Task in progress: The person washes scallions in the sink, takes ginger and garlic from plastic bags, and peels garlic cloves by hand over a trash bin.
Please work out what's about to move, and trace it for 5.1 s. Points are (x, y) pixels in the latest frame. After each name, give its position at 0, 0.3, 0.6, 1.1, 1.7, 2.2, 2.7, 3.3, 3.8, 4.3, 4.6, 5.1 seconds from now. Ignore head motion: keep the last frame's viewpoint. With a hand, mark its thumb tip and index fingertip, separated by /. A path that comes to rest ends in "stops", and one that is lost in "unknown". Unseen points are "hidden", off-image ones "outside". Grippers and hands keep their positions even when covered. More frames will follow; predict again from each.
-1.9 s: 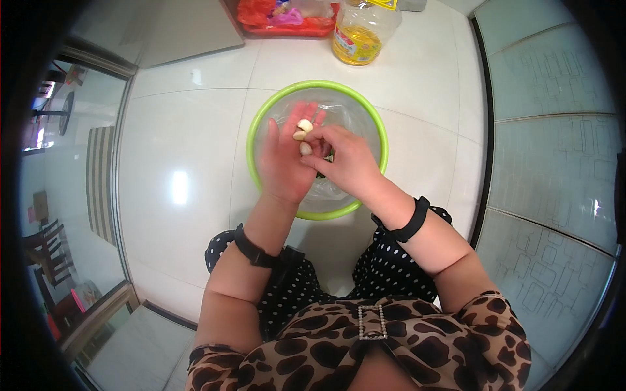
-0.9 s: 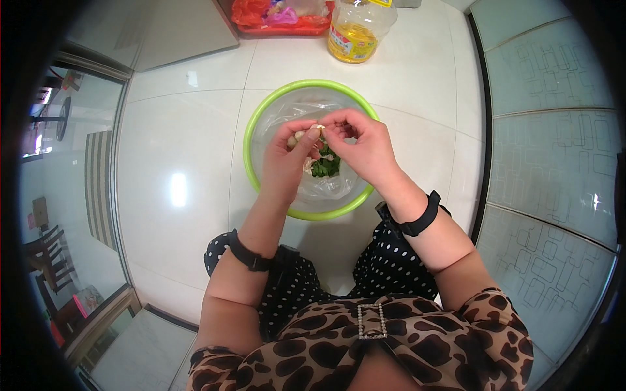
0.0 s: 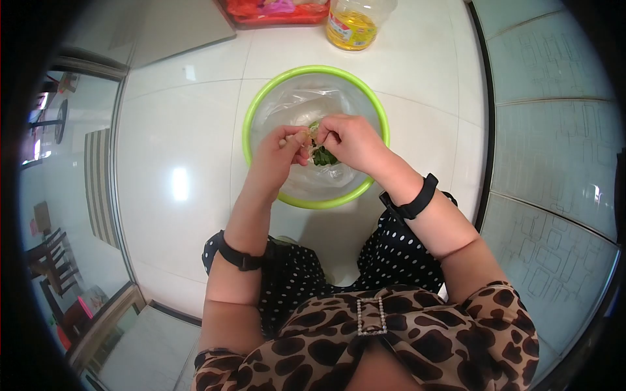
garlic clove: (303, 137) (305, 127) (311, 124) (314, 123) (315, 122) (300, 116) (312, 124) (316, 126) (302, 114) (314, 119) (311, 122) (316, 125)
pair of peeled garlic cloves: (285, 141) (284, 136) (291, 135) (291, 134) (297, 132) (286, 129) (291, 134) (296, 136) (293, 133) (290, 131) (292, 132) (295, 135)
left hand: (306, 136)/(309, 134) (304, 128)/(306, 120) (311, 130)/(308, 120) (315, 133)/(309, 122) (310, 128)/(313, 114) (296, 120)/(296, 105) (314, 130)/(311, 119) (318, 132)/(315, 118) (297, 122)/(298, 105) (306, 123)/(308, 112) (315, 129)/(311, 116) (319, 134)/(316, 121)
right hand: (329, 138)/(327, 138) (321, 130)/(322, 130) (321, 125)/(320, 121) (324, 122)/(323, 120) (328, 121)/(330, 121) (322, 129)/(322, 118) (322, 124)/(322, 118) (321, 126)/(331, 124) (326, 121)/(334, 119) (324, 119)/(322, 112) (325, 120)/(322, 116) (327, 124)/(329, 124)

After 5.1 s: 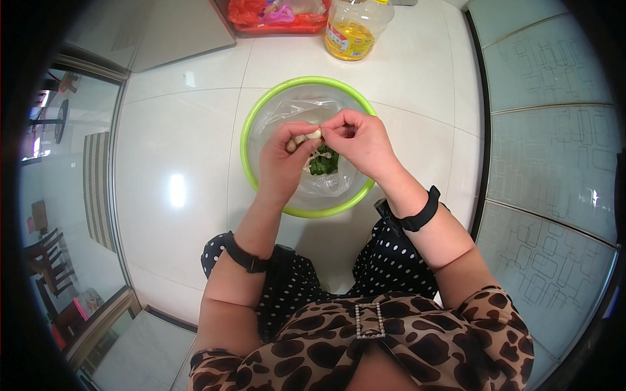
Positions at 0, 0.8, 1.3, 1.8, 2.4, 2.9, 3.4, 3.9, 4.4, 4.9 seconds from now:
garlic clove: (314, 134) (307, 128) (312, 131) (306, 121) (312, 129) (317, 133) (314, 129) (319, 133) (315, 132) (313, 133)
left hand: (317, 143)/(315, 130) (311, 136)/(306, 123) (316, 140)/(310, 128) (304, 129)/(303, 117) (312, 135)/(311, 121) (317, 140)/(318, 128) (313, 137)/(315, 124) (317, 139)/(322, 125) (314, 138)/(315, 124) (304, 137)/(311, 124)
right hand: (325, 133)/(327, 133) (323, 128)/(329, 123) (321, 131)/(321, 130) (326, 127)/(332, 126) (323, 126)/(321, 126) (323, 133)/(326, 133) (325, 126)/(328, 130) (324, 134)/(331, 135) (323, 135)/(330, 134) (333, 123)/(335, 120)

